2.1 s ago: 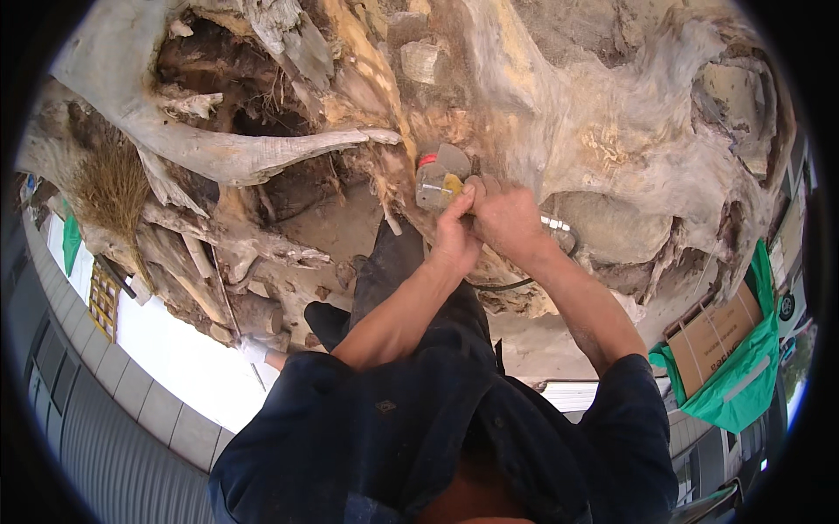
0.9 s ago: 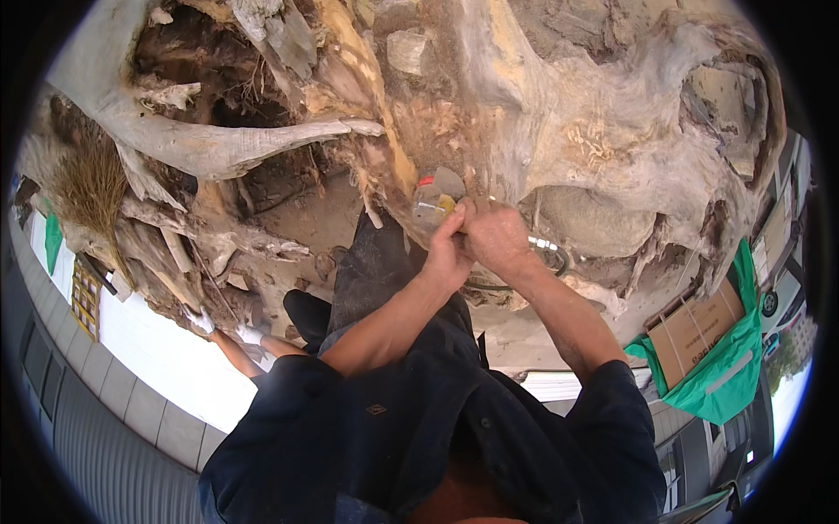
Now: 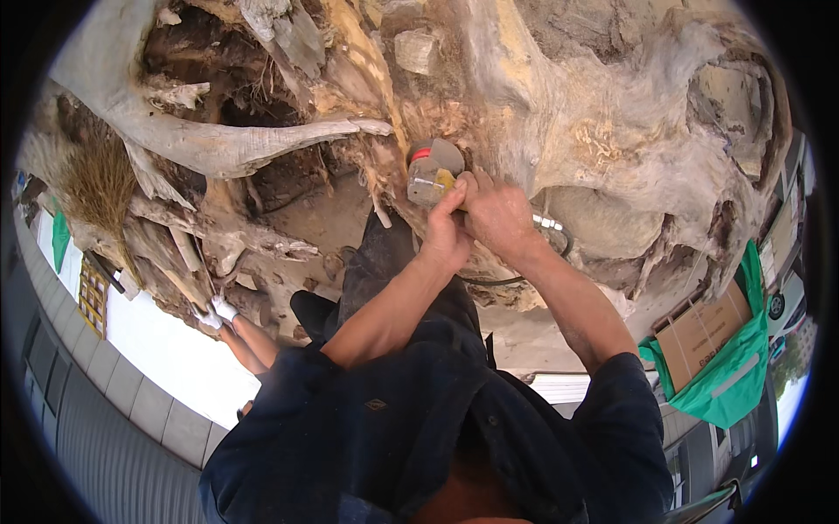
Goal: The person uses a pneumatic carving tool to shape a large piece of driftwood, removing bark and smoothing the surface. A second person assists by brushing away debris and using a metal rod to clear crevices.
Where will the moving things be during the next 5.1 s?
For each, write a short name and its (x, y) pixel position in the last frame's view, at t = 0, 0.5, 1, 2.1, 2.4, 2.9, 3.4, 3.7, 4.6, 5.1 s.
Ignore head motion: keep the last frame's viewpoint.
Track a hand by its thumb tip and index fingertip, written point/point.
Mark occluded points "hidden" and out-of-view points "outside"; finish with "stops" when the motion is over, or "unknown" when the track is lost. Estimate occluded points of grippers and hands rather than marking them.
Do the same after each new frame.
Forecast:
yellow pneumatic grinder: (442, 178) (449, 194) (473, 210) (472, 231) (474, 231) (465, 220) (458, 212) (458, 208) (523, 257) (539, 264)
dark green air hose: (496, 282) (498, 287) hidden hidden hidden hidden hidden hidden (529, 335) (505, 376)
left hand: (456, 185)/(471, 177) (460, 199)/(474, 192) (494, 226)/(505, 219) (485, 234)/(503, 235) (485, 234)/(503, 233) (480, 218)/(498, 218) (466, 210)/(492, 208) (464, 204)/(491, 200) (536, 296)/(539, 278) (493, 341)/(495, 331)
right hand: (470, 198)/(472, 189) (473, 215)/(475, 205) (494, 239)/(500, 221) (499, 250)/(500, 235) (498, 250)/(500, 234) (494, 237)/(495, 227) (489, 226)/(489, 216) (487, 222)/(487, 211) (522, 291)/(536, 267) (527, 291)/(530, 277)

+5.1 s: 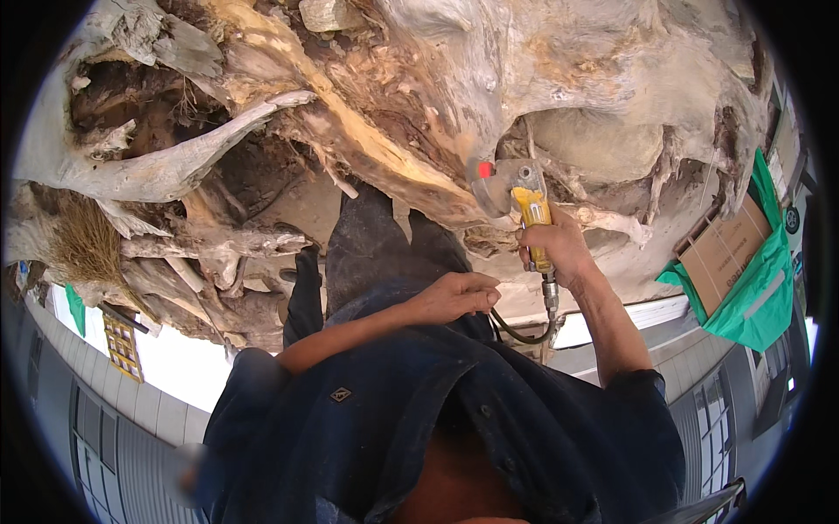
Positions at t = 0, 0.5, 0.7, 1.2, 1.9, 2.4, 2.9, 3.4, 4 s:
yellow pneumatic grinder: (528, 202) (510, 195) (527, 200) (556, 234) (576, 267) (588, 267) (597, 261) (578, 252) (546, 235)
dark green air hose: (514, 334) (523, 334) (541, 340) (525, 354) (520, 364) (535, 348) hidden hidden hidden
left hand: (495, 296)/(499, 285) (514, 301)/(523, 301) (452, 260)/(459, 245) (405, 190)/(418, 172) (371, 233)/(367, 226) (317, 263)/(309, 253) (306, 238)/(301, 224) (217, 182)/(227, 171) (295, 236)/(304, 230)
right hand: (520, 234)/(522, 218) (511, 229)/(507, 212) (522, 233)/(517, 214) (541, 258)/(537, 242) (557, 290)/(557, 273) (569, 289)/(570, 270) (582, 276)/(584, 260) (559, 273)/(564, 254) (532, 258)/(538, 233)

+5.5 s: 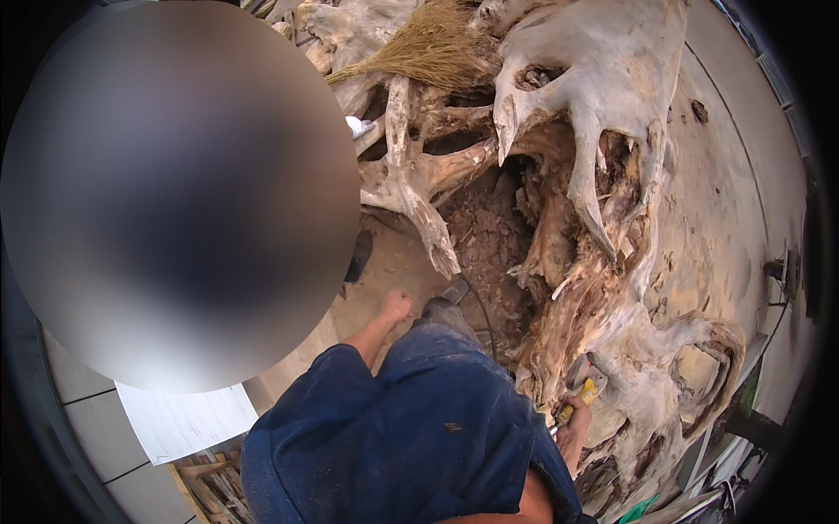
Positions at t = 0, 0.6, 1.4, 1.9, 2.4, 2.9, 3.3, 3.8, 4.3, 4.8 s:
yellow pneumatic grinder: (583, 390) (538, 428) (494, 449) (513, 468) (527, 455) (567, 446) (623, 493) (556, 516) outside outside
dark green air hose: (482, 312) (511, 318) (477, 429) (454, 482) (470, 476) (509, 466) (539, 459) (472, 428) (454, 436) (452, 450)
left hand: (411, 301)/(412, 297) (401, 275)/(406, 280) (447, 305)/(448, 301) (462, 315)/(455, 315) (479, 293)/(484, 301) (534, 373)/(533, 368) (503, 453)/(498, 452) (421, 292)/(426, 282) (446, 341)/(433, 334) (474, 367)/(466, 361)
right hand: (570, 399)/(568, 396) (519, 429)/(521, 428) (476, 451)/(479, 449) (498, 463)/(503, 463) (512, 453)/(515, 453) (555, 444)/(557, 444) (618, 482)/(618, 478) (551, 508)/(553, 502) outside/(497, 519) outside

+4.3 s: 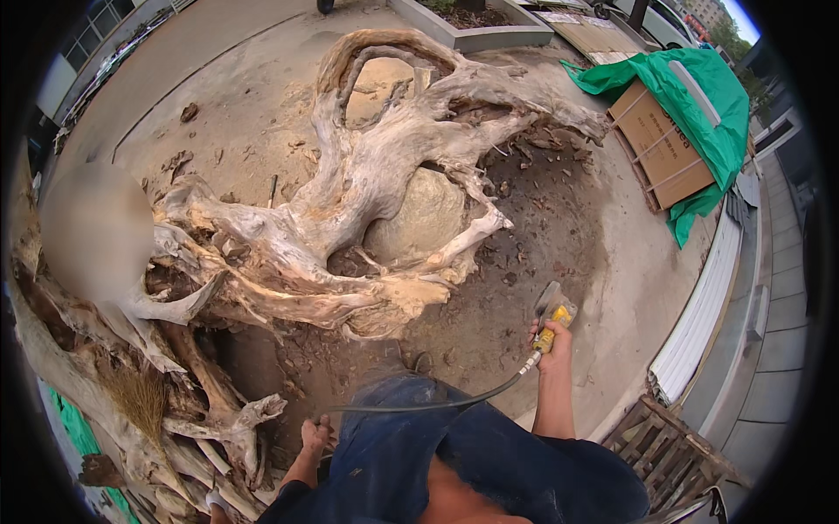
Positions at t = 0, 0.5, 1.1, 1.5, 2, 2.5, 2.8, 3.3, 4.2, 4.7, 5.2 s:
yellow pneumatic grinder: (558, 316) (570, 354) (645, 294) (672, 251) (690, 193) (685, 135) (678, 111) (651, 71) (598, 19) (564, 5) (534, 21)
dark green air hose: (406, 409) (419, 412) (533, 351) (589, 240) (639, 235) (669, 202) (664, 170) (646, 143) (628, 112) (607, 82) (584, 73)
left hand: (323, 417)/(324, 425) (334, 394)/(334, 401) (440, 381)/(434, 391) (555, 257)/(548, 256) (601, 203)/(595, 203) (641, 171)/(636, 176) (629, 142)/(627, 144) (617, 121)/(616, 124) (626, 113)/(626, 114) (613, 81)/(607, 80) (576, 58)/(572, 59)
right hand: (544, 320)/(538, 317) (563, 358)/(557, 354) (637, 297)/(631, 295) (672, 246)/(664, 243) (689, 197)/(686, 196) (685, 141)/(682, 141) (679, 116)/(675, 117) (653, 76)/(650, 78) (603, 24)/(597, 23) (571, 10)/(564, 10) (544, 24)/(538, 26)

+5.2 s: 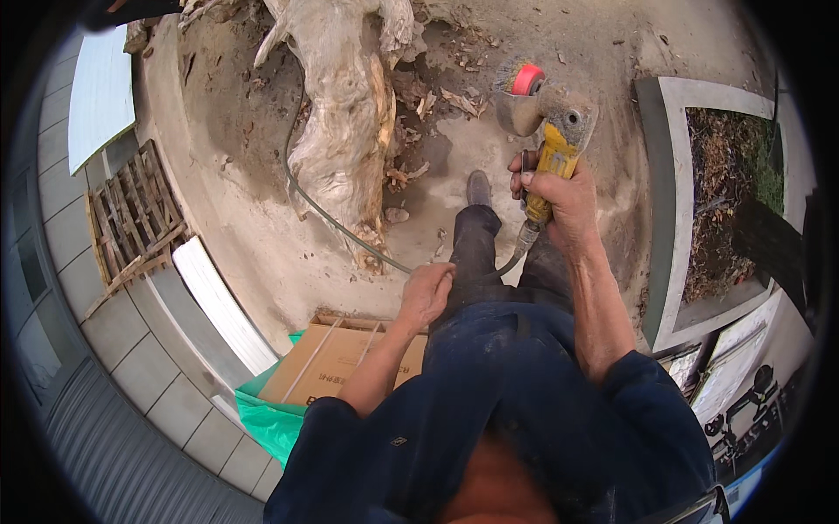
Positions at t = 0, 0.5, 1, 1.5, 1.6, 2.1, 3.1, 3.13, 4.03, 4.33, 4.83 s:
yellow pneumatic grinder: (557, 148) (470, 134) (427, 139) (426, 144) (419, 156) (408, 164) (407, 151) (406, 151) (411, 148) (407, 159) (412, 155)
dark green air hose: (367, 246) (343, 211) (365, 215) (386, 246) (388, 244) (382, 224) (367, 224) (367, 224) (366, 220) stops
left hand: (445, 278)/(452, 267) (465, 167)/(457, 155) (445, 146)/(427, 147) (442, 225)/(429, 229) (445, 219)/(433, 225) (435, 208)/(424, 210) (429, 169)/(412, 166) (428, 171)/(413, 167) (430, 162)/(416, 160) stops
right hand: (528, 178)/(531, 153) (466, 156)/(464, 143) (429, 153)/(428, 144) (426, 165)/(423, 158) (422, 172)/(418, 165) (411, 180)/(409, 167) (409, 165)/(410, 153) (409, 168)/(410, 155) stops

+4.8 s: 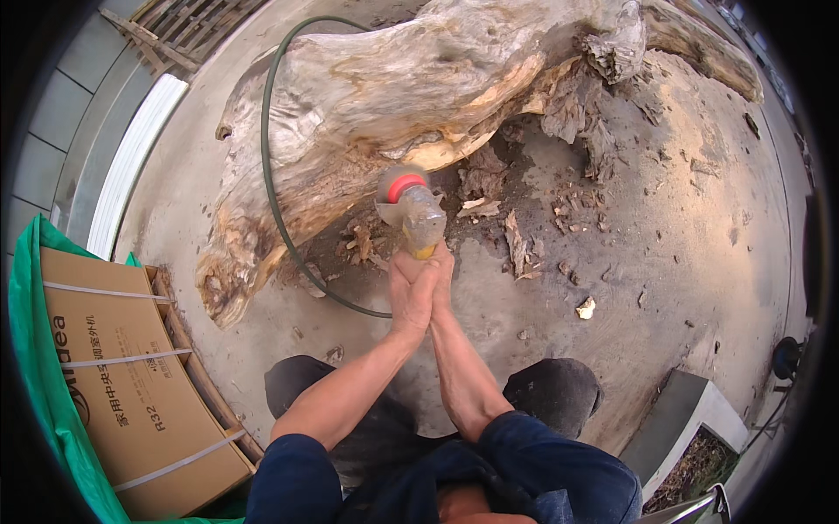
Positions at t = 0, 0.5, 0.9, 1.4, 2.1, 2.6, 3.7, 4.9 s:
yellow pneumatic grinder: (421, 229) (487, 220) (469, 215) (500, 201) (484, 223) (442, 224) (393, 231) (373, 247)
dark green air hose: (282, 229) (280, 216) (268, 204) (289, 217) (309, 253) (272, 229) (335, 233) (374, 197)
left hand: (437, 264)/(423, 246) (494, 266)/(455, 235) (493, 262)/(451, 230) (517, 243)/(485, 221) (380, 344)/(375, 327) (302, 312)/(298, 307) (358, 314)/(362, 307) (401, 284)/(396, 269)
right hand: (402, 249)/(414, 238) (455, 233)/(464, 228) (449, 235)/(454, 231) (477, 214)/(480, 213) (458, 244)/(466, 234) (415, 244)/(422, 237) (374, 255)/(385, 242) (379, 264)/(380, 259)

